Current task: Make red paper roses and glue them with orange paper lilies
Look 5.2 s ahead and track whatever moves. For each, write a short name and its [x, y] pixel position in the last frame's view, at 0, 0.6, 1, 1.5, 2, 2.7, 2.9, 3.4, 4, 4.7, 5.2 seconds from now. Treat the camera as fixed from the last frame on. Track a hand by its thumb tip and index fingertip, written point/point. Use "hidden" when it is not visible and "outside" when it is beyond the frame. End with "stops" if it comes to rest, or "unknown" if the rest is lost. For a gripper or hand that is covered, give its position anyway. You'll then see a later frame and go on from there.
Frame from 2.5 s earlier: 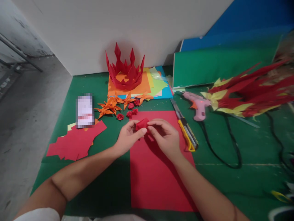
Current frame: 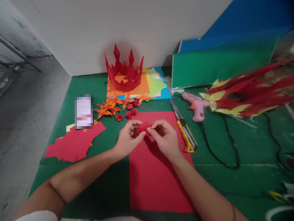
left hand: [146, 132]/[141, 125] [147, 127]/[140, 131] [143, 124]/[136, 130] [143, 126]/[136, 132] [143, 126]/[138, 132] [143, 126]/[141, 132] [143, 127]/[142, 133] [148, 131]/[143, 134] [143, 126]/[139, 124] [142, 128]/[146, 125] [141, 128]/[146, 126]
right hand: [148, 127]/[152, 129] [146, 129]/[148, 129] [144, 132]/[141, 132] [141, 135]/[142, 134] [142, 132]/[143, 133] [144, 130]/[146, 131] [145, 130]/[147, 131] [146, 129]/[149, 121] [144, 130]/[147, 130] [148, 126]/[150, 127] [149, 126]/[149, 129]

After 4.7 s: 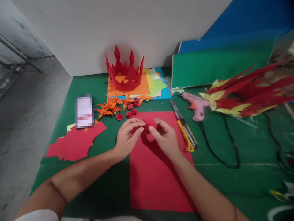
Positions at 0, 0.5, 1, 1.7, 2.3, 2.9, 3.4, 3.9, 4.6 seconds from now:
small folded red paper piece: [149, 125] [148, 127] [150, 128] [142, 125] [143, 127] [144, 125] [144, 126] [145, 127] [148, 127]
left hand: [142, 127]/[147, 124] [142, 127]/[147, 125] [143, 126]/[145, 126] [144, 126]/[141, 120] [136, 120]/[139, 121] [141, 124]/[138, 120] [146, 129]/[140, 122] [145, 131]/[146, 123] [146, 131]/[145, 126]
right hand: [149, 126]/[150, 126] [149, 125]/[149, 128] [156, 123]/[147, 128] [146, 130]/[145, 132] [143, 131]/[143, 124] [145, 129]/[144, 121] [146, 127]/[147, 125] [148, 131]/[149, 120] [151, 129]/[149, 122]

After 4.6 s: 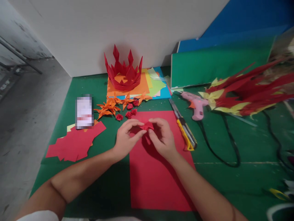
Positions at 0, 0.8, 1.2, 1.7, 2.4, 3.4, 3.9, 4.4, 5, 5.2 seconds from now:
small folded red paper piece: [147, 127] [144, 125] [146, 125] [143, 127] [143, 126] [142, 127] [143, 127] [142, 130] stops
left hand: [145, 130]/[144, 126] [143, 129]/[143, 128] [143, 130]/[145, 127] [141, 127]/[139, 125] [143, 127]/[136, 123] [141, 124]/[136, 125] [141, 125]/[143, 122] [144, 130]/[147, 124] [143, 131]/[148, 126] [143, 131]/[148, 127]
right hand: [150, 129]/[149, 121] [147, 128]/[147, 128] [148, 128]/[150, 123] [148, 129]/[152, 123] [144, 129]/[148, 124] [149, 129]/[145, 129] [144, 131]/[142, 130] [144, 129]/[147, 130] stops

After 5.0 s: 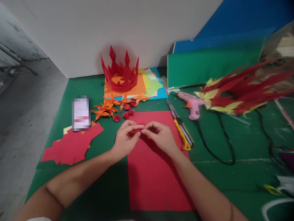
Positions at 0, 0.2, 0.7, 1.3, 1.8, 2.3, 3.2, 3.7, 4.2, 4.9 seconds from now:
left hand: [141, 131]/[145, 127] [140, 132]/[146, 127] [141, 132]/[144, 127] [143, 132]/[143, 129] [140, 130]/[138, 125] [142, 130]/[134, 122] [144, 133]/[135, 129] [145, 132]/[139, 127] [142, 130]/[141, 128] [141, 131]/[142, 129]
right hand: [141, 129]/[145, 131] [141, 130]/[145, 132] [143, 128]/[147, 125] [143, 128]/[151, 130] [142, 130]/[145, 125] [142, 132]/[144, 124] [141, 131]/[144, 127] [145, 128]/[147, 129] [144, 128]/[147, 128] [144, 130]/[145, 130]

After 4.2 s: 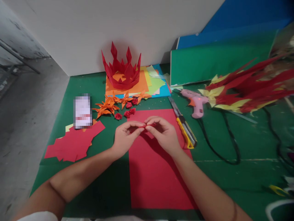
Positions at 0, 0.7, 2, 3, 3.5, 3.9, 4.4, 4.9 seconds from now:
small folded red paper piece: [145, 129] [145, 131] [144, 130] [143, 130] [141, 129] [139, 131] [142, 128] [141, 130]
right hand: [146, 126]/[148, 126] [145, 128]/[147, 128] [147, 126]/[149, 127] [147, 128]/[146, 128] [146, 129]/[142, 129] [145, 131]/[139, 130] [147, 127]/[150, 125] [146, 129]/[146, 131]

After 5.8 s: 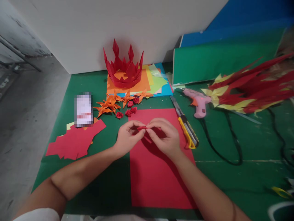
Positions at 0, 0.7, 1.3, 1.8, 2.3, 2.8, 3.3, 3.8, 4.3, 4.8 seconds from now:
small folded red paper piece: [143, 128] [145, 130] [146, 129] [145, 132] [145, 130] [144, 128] [144, 128] [147, 128] [147, 133] [148, 132]
left hand: [147, 130]/[144, 127] [147, 127]/[145, 126] [147, 127]/[144, 125] [143, 129]/[143, 129] [144, 126]/[140, 124] [142, 125]/[138, 126] [143, 125]/[141, 124] [146, 126]/[142, 125] [148, 129]/[142, 127] [148, 129]/[144, 128]
right hand: [149, 128]/[147, 129] [150, 130]/[145, 130] [149, 128]/[147, 126] [148, 129]/[149, 130] [149, 132]/[147, 129] [145, 132]/[147, 130] [147, 129]/[145, 126] [149, 125]/[144, 124] [148, 129]/[148, 128] [148, 131]/[153, 132]

